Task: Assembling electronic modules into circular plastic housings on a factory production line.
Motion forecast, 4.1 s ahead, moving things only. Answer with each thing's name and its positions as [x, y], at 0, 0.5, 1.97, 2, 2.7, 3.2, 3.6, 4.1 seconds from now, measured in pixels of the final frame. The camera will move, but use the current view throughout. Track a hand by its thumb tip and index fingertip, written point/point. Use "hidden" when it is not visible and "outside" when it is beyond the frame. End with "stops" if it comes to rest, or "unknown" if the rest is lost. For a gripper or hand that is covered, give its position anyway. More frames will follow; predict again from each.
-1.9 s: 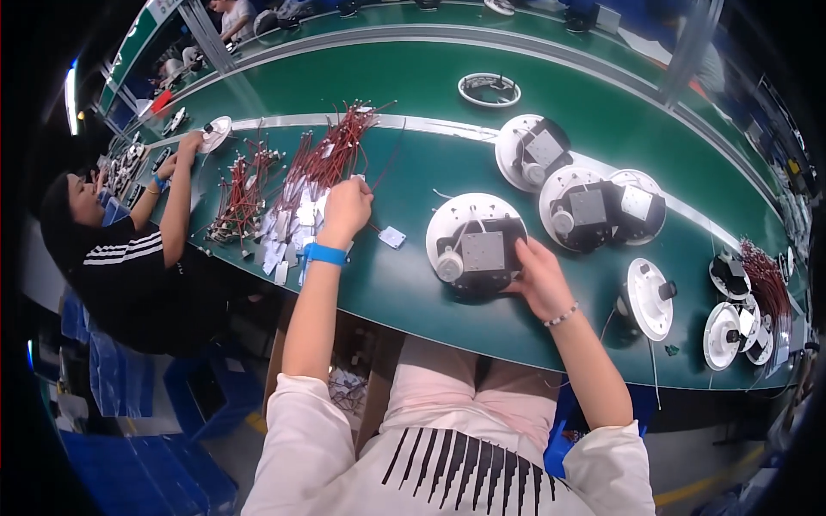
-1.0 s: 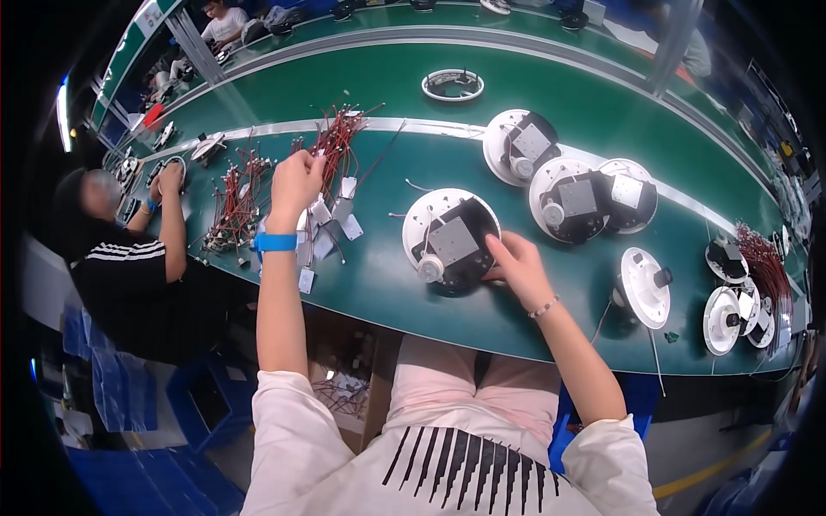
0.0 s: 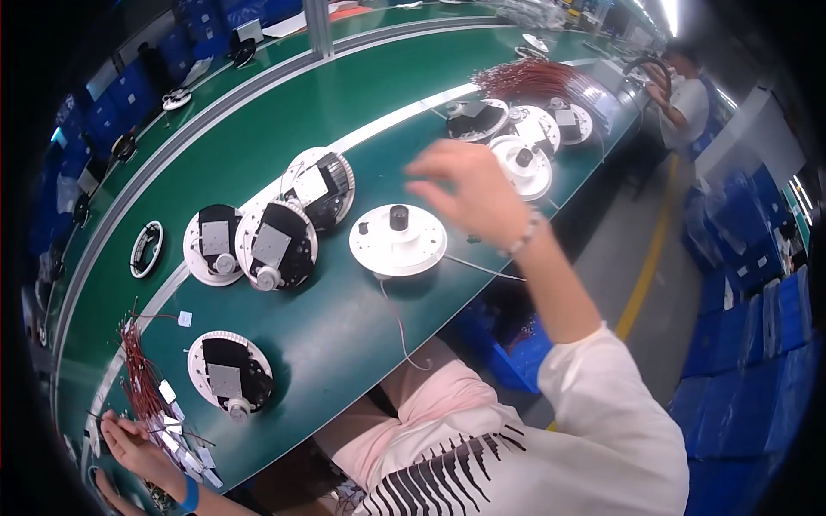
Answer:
red wire with white module: [114, 419] [303, 398] [362, 364] [363, 365] [291, 389] [279, 407] [284, 428] [232, 379]
red wire with green circuit board: hidden hidden hidden hidden [383, 451] [285, 426] [265, 421] [223, 380]
left hand: [107, 422]/[107, 407] [307, 437]/[312, 440] unknown
right hand: [414, 198]/[411, 185] [293, 424]/[289, 416] [361, 357]/[356, 378] [362, 359]/[356, 380] [281, 334]/[263, 379] [267, 402]/[274, 436] [283, 433]/[289, 448] [230, 379]/[224, 377]

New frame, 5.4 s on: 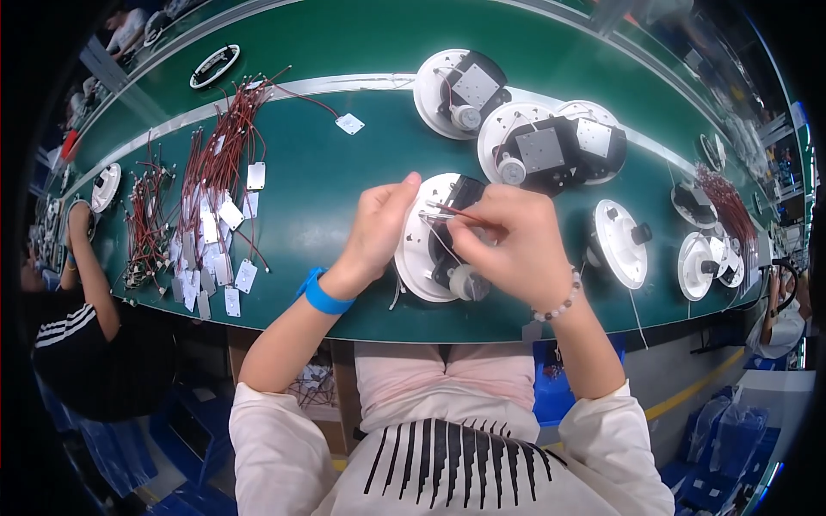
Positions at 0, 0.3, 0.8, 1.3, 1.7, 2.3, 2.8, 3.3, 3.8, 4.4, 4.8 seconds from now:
round white housing with black module: [436, 240] [437, 241] [430, 243] [460, 239] [460, 240] [462, 244] [470, 245] [471, 248] [457, 244] [502, 271] [479, 297]
red wire with white module: [475, 221] [471, 219] [440, 238] [487, 205] [484, 224] [480, 224] [483, 225] [480, 230] [462, 228] [364, 225] [389, 254]
red wire with green circuit board: [465, 215] [459, 214] [432, 236] [474, 193] [474, 218] [474, 222] [478, 220] [474, 227] [459, 224] [379, 229] [397, 268]
left hand: [413, 174]/[437, 202] [411, 178]/[437, 206] [407, 181]/[437, 208] [436, 211]/[446, 213] [435, 212]/[446, 213] [439, 219]/[453, 219] [440, 221]/[453, 215] [441, 231]/[453, 219] [436, 227]/[451, 213] [268, 208]/[274, 205] [314, 230]/[323, 176]
right hand: [463, 228]/[469, 221] [460, 222]/[461, 214] [448, 239]/[448, 233] [484, 200]/[481, 193] [490, 229]/[483, 218] [492, 222]/[487, 217] [496, 222]/[487, 215] [485, 229]/[479, 224] [476, 236]/[475, 227] [449, 213]/[458, 219] [458, 247]/[476, 248]

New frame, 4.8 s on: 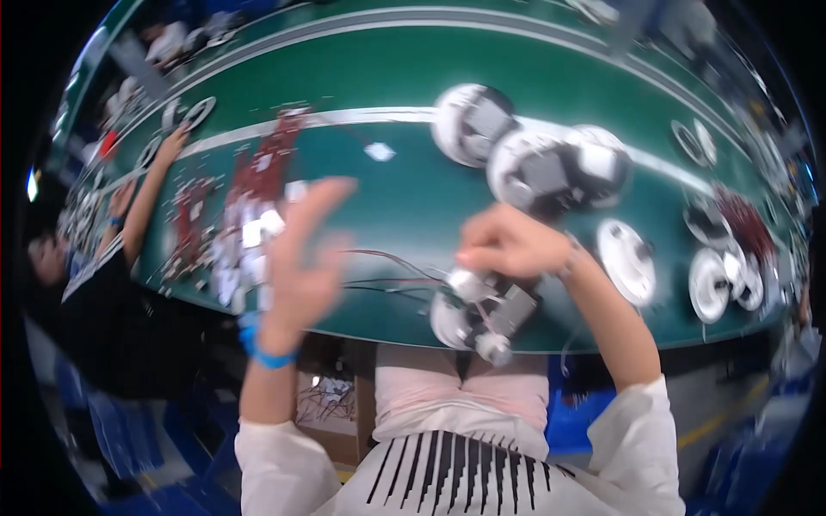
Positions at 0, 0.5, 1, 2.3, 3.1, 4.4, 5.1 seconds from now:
round white housing with black module: [484, 313] [422, 346] [247, 169] [196, 158] [155, 182] stops
red wire with white module: [400, 268] [427, 306] hidden hidden hidden hidden hidden
red wire with green circuit board: [407, 281] [435, 311] hidden hidden hidden hidden hidden
red wire with green circuit board: hidden hidden hidden hidden hidden [488, 278] [485, 249]
red wire with white module: hidden hidden hidden hidden hidden [246, 207] [411, 271]
left hand: [335, 244]/[345, 199] [414, 313]/[416, 296] [212, 157]/[204, 171] [198, 201]/[196, 195] unknown
right hand: [460, 264]/[479, 266] [440, 295]/[439, 294] [428, 340]/[431, 307] [438, 345]/[435, 327] [477, 364]/[479, 353] [495, 262]/[478, 275] [480, 274]/[452, 271]

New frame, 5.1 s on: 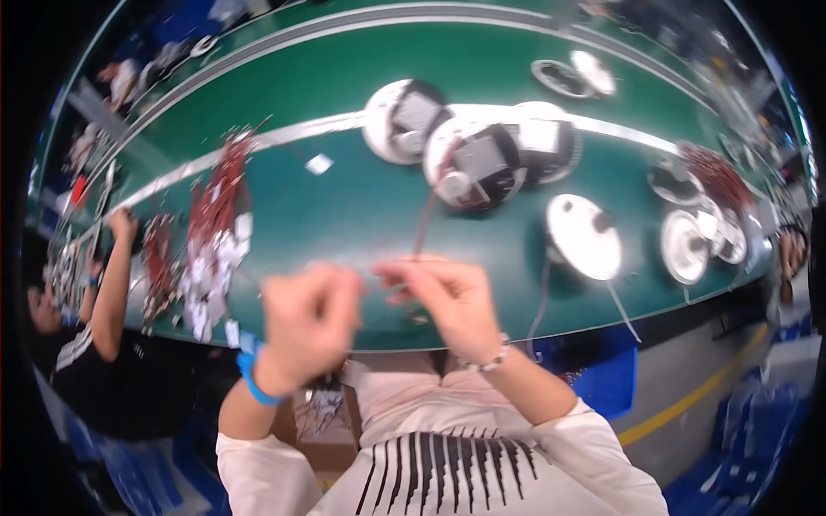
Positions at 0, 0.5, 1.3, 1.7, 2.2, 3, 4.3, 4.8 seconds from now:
round white housing with black module: [592, 71] [592, 71] [575, 66] [570, 51] [511, 76] [419, 267] [411, 265] [411, 266]
red wire with green circuit board: [421, 245] [702, 326] [661, 336] [668, 356] [679, 321] [450, 227] [403, 222] [397, 218]
red wire with white module: [348, 277] [683, 334] [651, 345] [655, 365] [653, 323] [472, 237] [439, 257] [435, 252]
left hand: [336, 273]/[343, 287] [613, 160]/[609, 157] [551, 69]/[554, 68] [555, 19]/[546, 17] [588, 22]/[547, 13] [371, 182]/[410, 187] [386, 192]/[403, 215] [385, 194]/[402, 215]
right hand: [416, 271]/[392, 272] [699, 332]/[680, 333] [656, 346]/[642, 346] [667, 363]/[653, 363] [656, 324]/[669, 289] [491, 238]/[490, 244] [348, 227]/[345, 204] [344, 242]/[339, 218]

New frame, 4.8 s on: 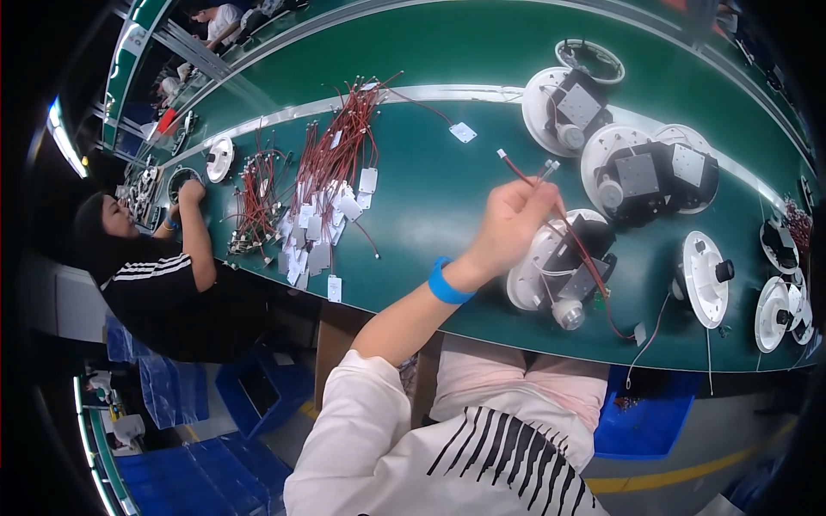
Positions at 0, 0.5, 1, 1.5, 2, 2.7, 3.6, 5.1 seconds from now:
round white housing with black module: [561, 267] [562, 266] [561, 267] [563, 269] [565, 274] [549, 268] [546, 280] [554, 269]
red wire with green circuit board: [555, 213] [555, 212] [556, 214] [553, 220] [556, 236] [542, 224] [523, 206] [583, 285]
red wire with white module: [585, 258] [587, 264] [587, 265] [582, 272] [584, 290] [574, 280] [535, 219] [592, 290]
left hand: [549, 185]/[559, 211] [550, 186]/[560, 214] [550, 191]/[558, 218] [548, 200]/[555, 226] [549, 213]/[558, 237] [531, 196]/[545, 219] [525, 178]/[536, 181] [534, 182]/[553, 198]
right hand: [513, 230]/[515, 204] [525, 246]/[526, 219] [543, 238]/[544, 210] [570, 200]/[573, 168] [569, 95]/[566, 57] [574, 215]/[575, 178] [546, 225]/[548, 215] [573, 284]/[576, 277]

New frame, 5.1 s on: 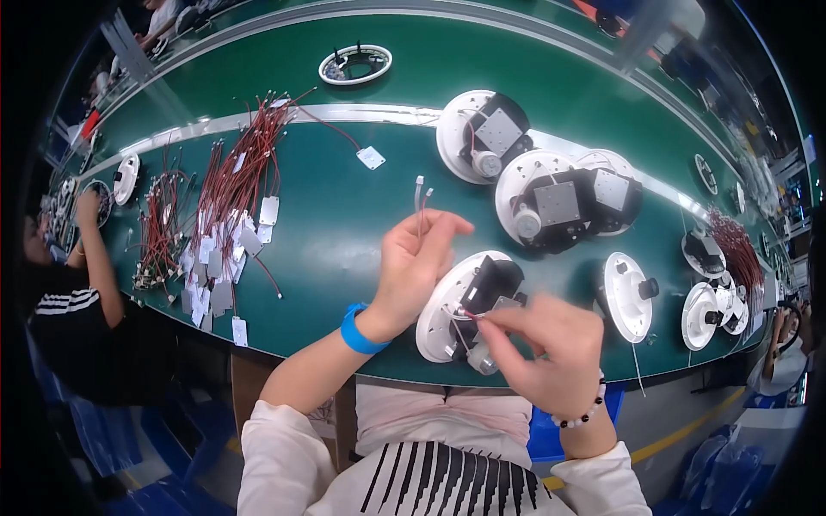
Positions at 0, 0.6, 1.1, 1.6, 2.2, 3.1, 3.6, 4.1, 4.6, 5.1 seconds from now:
round white housing with black module: [470, 307] [487, 287] [477, 312] [482, 309] [479, 301] [483, 300] [483, 276] [486, 278] stops
red wire with green circuit board: [503, 325] [499, 302] [502, 305] [491, 329] [497, 312] [484, 336] [505, 283] [501, 306] [510, 295] [513, 298]
red wire with white module: [514, 330] [508, 308] [509, 309] [498, 333] [503, 318] [476, 334] [484, 302] [486, 306] [482, 301] [479, 307]
left hand: [447, 216]/[467, 231] [422, 233]/[444, 240] [453, 272]/[465, 284] [462, 280]/[461, 299] [454, 272]/[464, 287] [461, 276]/[463, 293] [446, 303]/[460, 292] [446, 295]/[456, 285] [447, 301]/[456, 290] [454, 313]/[467, 302]
right hand: [492, 324]/[495, 318] [484, 296]/[492, 295] [495, 310]/[499, 301] [487, 343]/[494, 339] [491, 328]/[498, 329] [486, 336]/[485, 335] [491, 299]/[498, 297] [524, 309]/[511, 303] [496, 310]/[501, 309] [490, 322]/[494, 318]

